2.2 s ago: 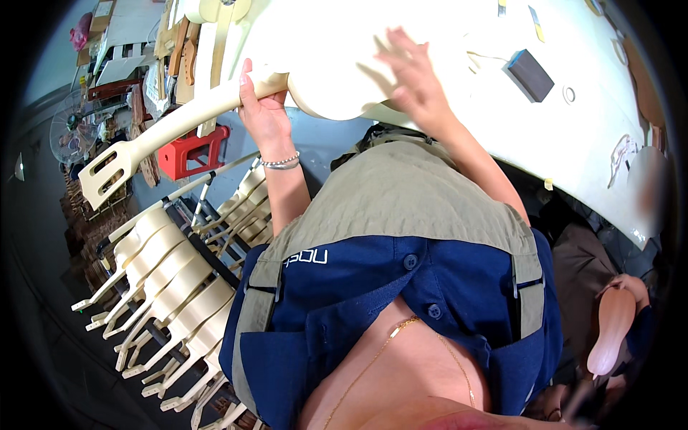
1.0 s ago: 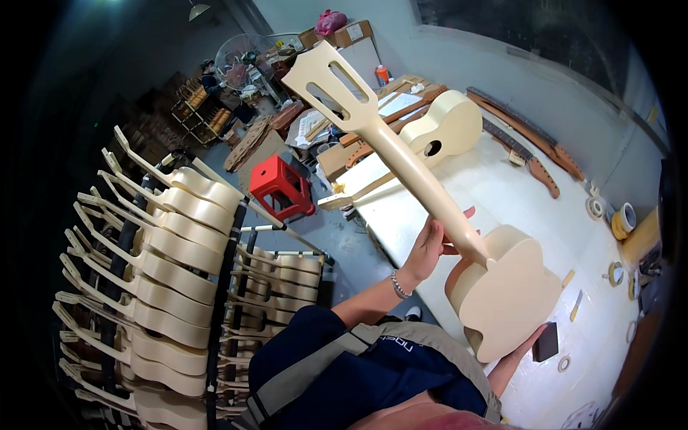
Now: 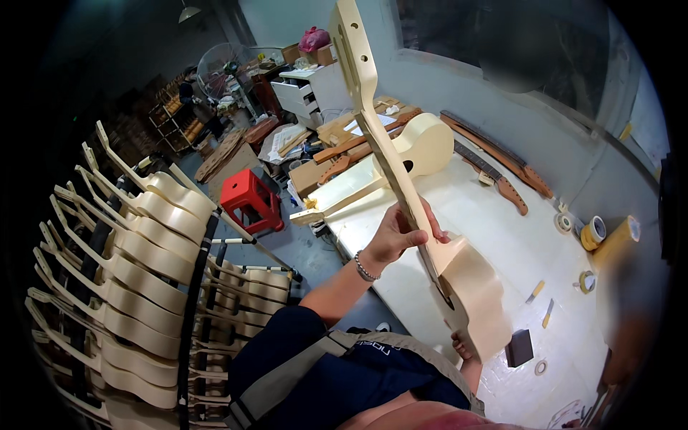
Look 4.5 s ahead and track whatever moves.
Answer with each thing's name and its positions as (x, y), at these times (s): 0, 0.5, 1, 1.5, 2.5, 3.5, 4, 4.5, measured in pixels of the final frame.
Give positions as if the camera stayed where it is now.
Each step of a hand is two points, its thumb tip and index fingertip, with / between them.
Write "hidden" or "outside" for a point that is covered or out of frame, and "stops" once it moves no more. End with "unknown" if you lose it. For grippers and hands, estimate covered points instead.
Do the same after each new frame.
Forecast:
cream guitar with slotted headstock: (454, 267) (387, 225) (422, 241) (475, 280) (505, 247) (510, 249) (485, 251) (468, 316)
strip of masking tape: hidden hidden hidden (514, 188) (442, 258) (127, 233) (337, 243) (343, 242)
left hand: (424, 236)/(431, 214) (415, 197)/(409, 187) (452, 194)/(440, 161) (521, 153)/(515, 112) (387, 274)/(375, 274) (118, 235)/(119, 236) (339, 235)/(338, 235) (348, 232)/(333, 231)
right hand: (486, 318)/(466, 317) (486, 314)/(455, 308) (496, 291)/(490, 264) (471, 223)/(490, 200) (533, 175)/(534, 174) (554, 206)/(537, 190) (514, 209)/(542, 190) (474, 282)/(478, 276)

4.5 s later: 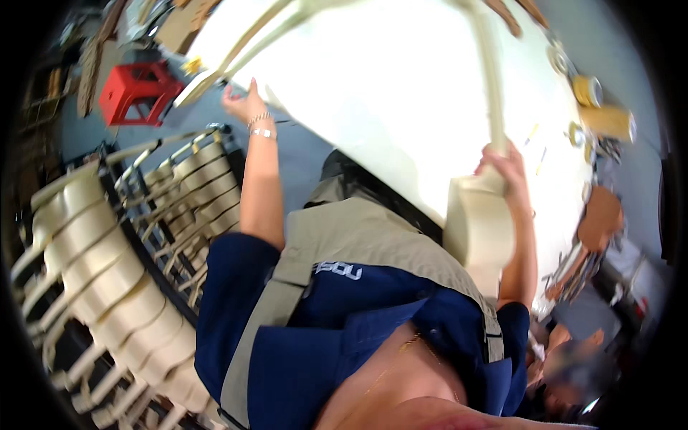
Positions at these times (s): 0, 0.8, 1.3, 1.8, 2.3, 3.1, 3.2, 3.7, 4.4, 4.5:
cream guitar with slotted headstock: (482, 199) (459, 194) stops
scraper blade with yellow taped handle: hidden hidden hidden (524, 160) (504, 165) (494, 157) (494, 157) (492, 166) (494, 172) (494, 173)
left hand: (258, 78)/(237, 87) (466, 141)/(462, 138) (474, 163)/(463, 138) (468, 146)/(463, 140) (464, 139)/(464, 138) (459, 135)/(466, 139) stops
right hand: (490, 154)/(485, 131) (518, 130)/(522, 142) (522, 127)/(521, 130) (530, 157)/(520, 143) (494, 173)/(493, 164) (493, 166)/(492, 160) (493, 166)/(492, 160) (496, 173)/(496, 169) (498, 176)/(500, 173) (498, 177)/(500, 173)

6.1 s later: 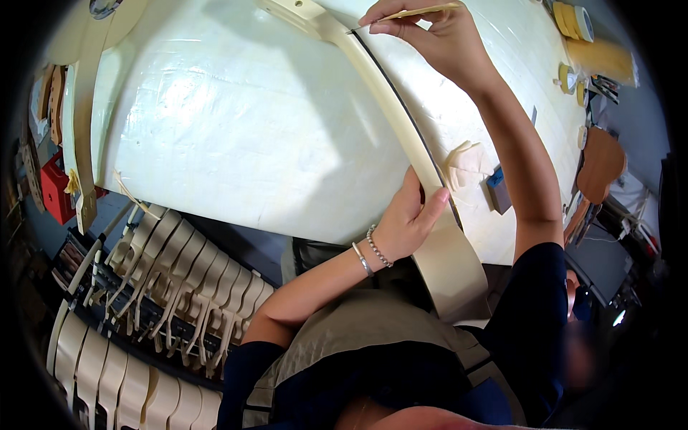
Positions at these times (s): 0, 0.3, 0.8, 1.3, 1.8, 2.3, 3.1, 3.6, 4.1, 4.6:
dark sanding block with blue end: (506, 205) (506, 205) (506, 205) (506, 205) (506, 205) (506, 205) (485, 222) (476, 209) (468, 189) (425, 107)
scraper blade with yellow taped handle: (409, 14) (401, 19) (461, 91) (488, 184) (494, 210) hidden hidden (501, 101) stops
left hand: (440, 193)/(427, 154) (434, 187)/(425, 154) (415, 175)/(421, 149) (407, 169)/(418, 148) (409, 165)/(423, 148) (446, 201)/(425, 151) (413, 163)/(416, 144) (413, 163)/(421, 145) (417, 169)/(423, 152) (422, 175)/(429, 159)
right hand: (374, 27)/(369, 25) (379, 35)/(373, 31) (427, 111)/(424, 104) (465, 189)/(463, 180) (476, 218)/(472, 204) (503, 122)/(506, 112) (481, 213)/(480, 179) (471, 200)/(473, 169) (461, 162)/(460, 137) (412, 59)/(413, 56)

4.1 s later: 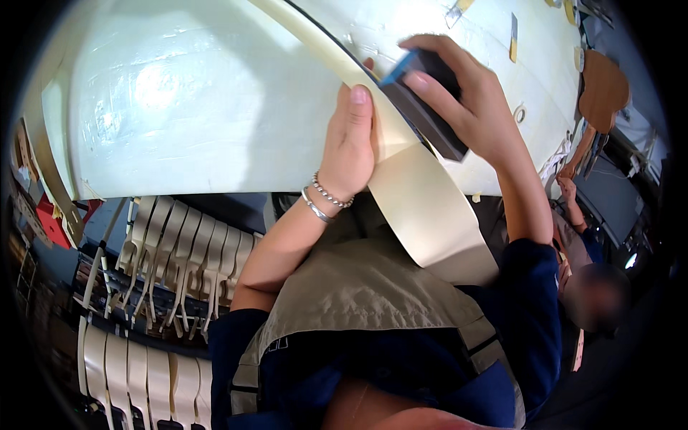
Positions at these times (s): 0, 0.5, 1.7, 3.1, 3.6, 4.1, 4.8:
cream guitar with slotted headstock: (403, 167) (410, 176) outside (327, 21) (313, 6) outside outside
dark sanding block with blue end: (426, 103) (338, 12) (532, 131) (415, 84) (450, 136) (419, 50) (393, 13)
left hand: (355, 89)/(372, 73) (367, 96)/(384, 80) (386, 0)/outside unknown
right hand: (408, 71)/(406, 43) outside (558, 107)/(546, 79) (393, 74)/(408, 40) (434, 127)/(443, 93) (391, 27)/outside outside

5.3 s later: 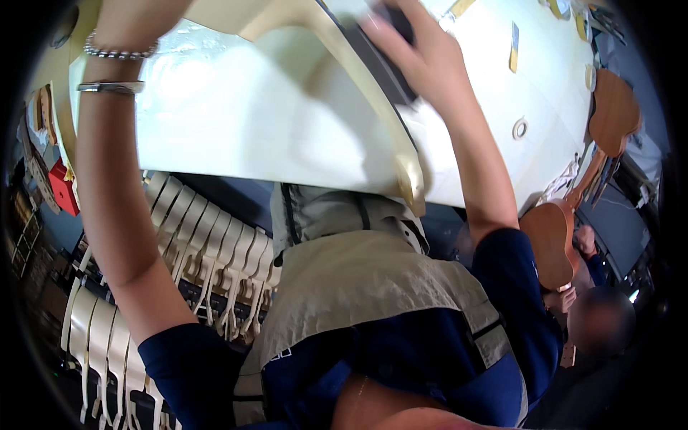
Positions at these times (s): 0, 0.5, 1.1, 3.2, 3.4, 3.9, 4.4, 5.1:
cream guitar with slotted headstock: (257, 8) (246, 8) (269, 11) hidden outside (148, 46) (251, 294) (317, 411)
dark sanding block with blue end: (385, 56) (461, 120) (469, 112) stops
scraper blade with yellow taped handle: (457, 10) (457, 10) outside (476, 21) outside stops
right hand: (362, 33)/(376, 12) (459, 100)/(465, 84) outside (463, 38)/(461, 27) (419, 74)/(435, 39) (396, 139)/(369, 111) (193, 261)/(210, 258) (221, 283)/(228, 279)

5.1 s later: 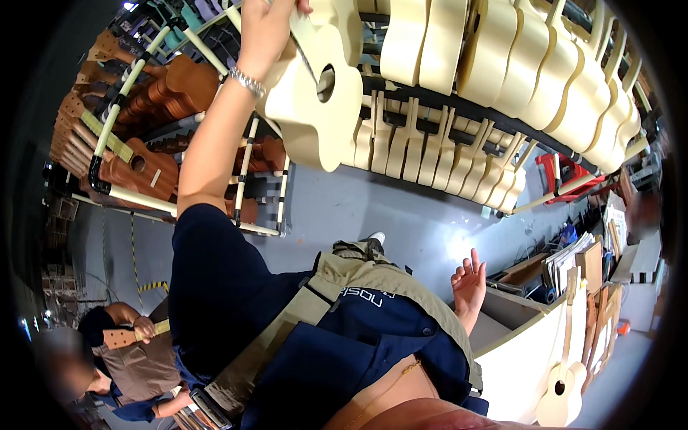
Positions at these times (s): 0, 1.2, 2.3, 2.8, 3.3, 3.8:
cream guitar with slotted headstock: (312, 75) (379, 13) (378, 7) (378, 7) hidden hidden
cream guitar with slotted headstock: (346, 24) (346, 24) (324, 2) (334, 103) (502, 339) (504, 339)
left hand: outside outside outside outside (574, 245)/(564, 268) (580, 357)/(581, 351)
right hand: (488, 266)/(476, 252) (481, 279)/(477, 263) (474, 261)/(467, 247) (466, 302)/(459, 288) (456, 391)/(460, 370) (433, 420)/(448, 403)

